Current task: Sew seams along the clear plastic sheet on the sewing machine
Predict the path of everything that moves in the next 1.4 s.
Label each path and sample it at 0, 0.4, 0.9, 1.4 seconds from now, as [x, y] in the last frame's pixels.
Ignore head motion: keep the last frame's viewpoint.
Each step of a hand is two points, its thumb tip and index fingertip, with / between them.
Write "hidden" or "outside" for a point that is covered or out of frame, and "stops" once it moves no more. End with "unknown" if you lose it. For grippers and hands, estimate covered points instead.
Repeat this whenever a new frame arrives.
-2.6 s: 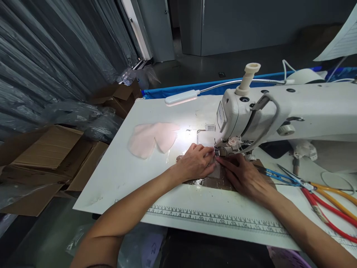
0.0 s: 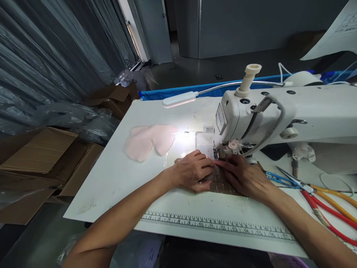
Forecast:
left hand: [211, 182]/[212, 175] [212, 180]/[214, 168] [213, 179]/[213, 163] [214, 177]/[213, 157]
right hand: [227, 171]/[216, 161] [226, 174]/[216, 163] [225, 173]/[216, 162] [241, 160]/[237, 166]

